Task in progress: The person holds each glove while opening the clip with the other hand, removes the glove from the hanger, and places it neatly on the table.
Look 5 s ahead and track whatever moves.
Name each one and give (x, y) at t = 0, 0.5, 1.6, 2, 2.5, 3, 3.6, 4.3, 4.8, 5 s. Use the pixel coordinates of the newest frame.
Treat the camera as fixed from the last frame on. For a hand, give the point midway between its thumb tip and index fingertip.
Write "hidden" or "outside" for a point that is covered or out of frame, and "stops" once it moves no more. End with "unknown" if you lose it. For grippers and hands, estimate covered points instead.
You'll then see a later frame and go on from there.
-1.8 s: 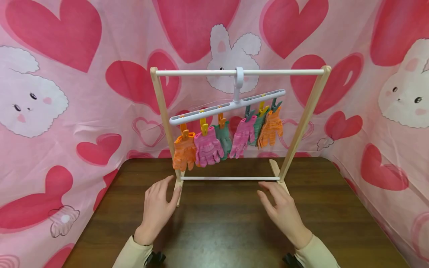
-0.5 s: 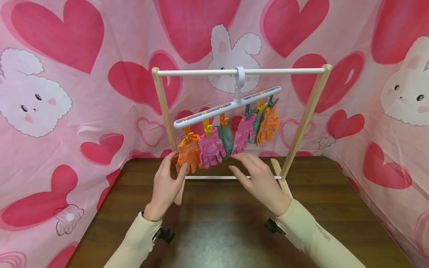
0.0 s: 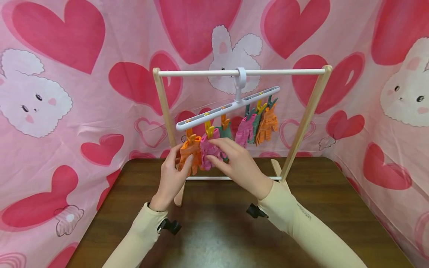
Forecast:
orange glove: (191, 155) (192, 156) (195, 168) (196, 168) (195, 168) (196, 170) (192, 176) (188, 179) (186, 180) (183, 180)
left hand: (188, 152) (191, 150) (185, 154) (187, 154) (187, 155) (188, 159) (185, 165) (180, 168) (178, 168) (176, 169)
right hand: (207, 152) (196, 145) (188, 136) (187, 134) (187, 134) (186, 133) (188, 135) (194, 141) (201, 148) (208, 155)

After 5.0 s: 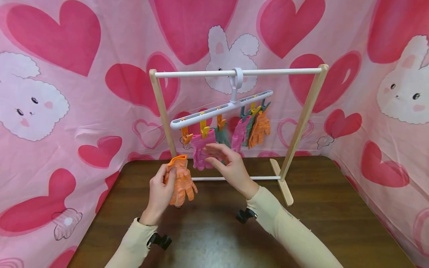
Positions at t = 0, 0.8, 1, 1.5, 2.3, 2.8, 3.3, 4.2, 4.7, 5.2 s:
orange glove: (181, 181) (170, 177) (166, 176) (158, 176) (148, 166) (156, 172) (142, 185) (146, 186) (146, 185) (144, 189)
left hand: (174, 170) (163, 173) (160, 173) (154, 171) (145, 165) (153, 174) (158, 188) (162, 193) (162, 193) (162, 186)
right hand: (206, 155) (227, 173) (232, 176) (243, 182) (254, 187) (255, 188) (254, 191) (253, 196) (255, 197) (255, 193)

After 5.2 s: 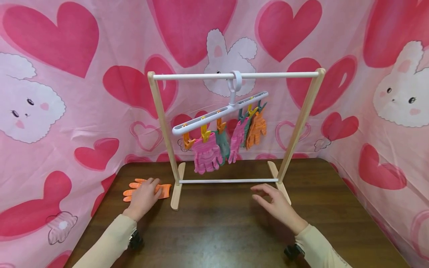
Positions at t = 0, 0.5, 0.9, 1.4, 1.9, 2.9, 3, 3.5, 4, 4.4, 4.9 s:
left hand: (159, 188) (170, 180) (181, 174) (188, 164) (197, 159) (198, 152) stops
right hand: (253, 195) (251, 190) (246, 185) (240, 176) (234, 166) (217, 146) (216, 145) (211, 139) (204, 132) (201, 130) (200, 130)

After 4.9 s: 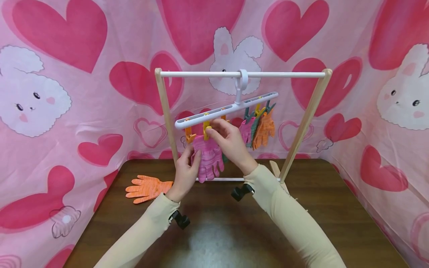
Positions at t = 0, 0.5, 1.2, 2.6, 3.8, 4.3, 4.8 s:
pink glove: (208, 158) (208, 158) (207, 164) (206, 169) (200, 174) (198, 178) (198, 182)
left hand: (201, 149) (201, 149) (200, 159) (199, 165) (194, 167) (193, 174) (196, 179)
right hand: (206, 127) (206, 127) (206, 127) (210, 129) (231, 148) (243, 161) (252, 169)

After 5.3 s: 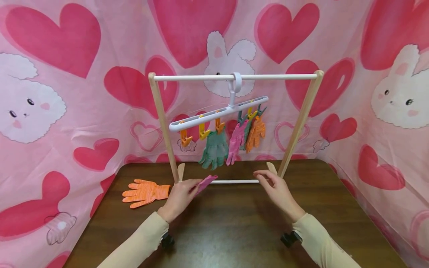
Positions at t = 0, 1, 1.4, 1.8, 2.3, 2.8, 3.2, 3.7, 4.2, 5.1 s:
pink glove: (204, 184) (205, 201) stops
left hand: (202, 187) (213, 209) (211, 209) (211, 210) (211, 211) (209, 192) (203, 175) (200, 157) (208, 150) (211, 142)
right hand: (257, 176) (257, 184) (256, 188) (256, 189) (254, 189) (253, 182) (252, 175) (249, 165) (243, 153) (224, 128)

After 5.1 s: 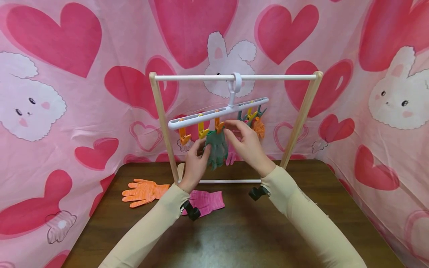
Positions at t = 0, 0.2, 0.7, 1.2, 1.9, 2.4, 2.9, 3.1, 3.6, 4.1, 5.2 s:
green glove: (217, 149) (216, 149) (216, 152) (216, 153) (217, 154) (215, 157) (213, 162) (212, 164) (211, 167) (211, 169) (213, 174)
left hand: (211, 142) (210, 142) (209, 140) (209, 141) (209, 141) (209, 147) (206, 153) (205, 155) (203, 159) (204, 160) (208, 167)
right hand: (224, 127) (223, 124) (218, 123) (216, 122) (217, 121) (216, 120) (217, 121) (218, 122) (220, 124) (223, 126) (247, 152)

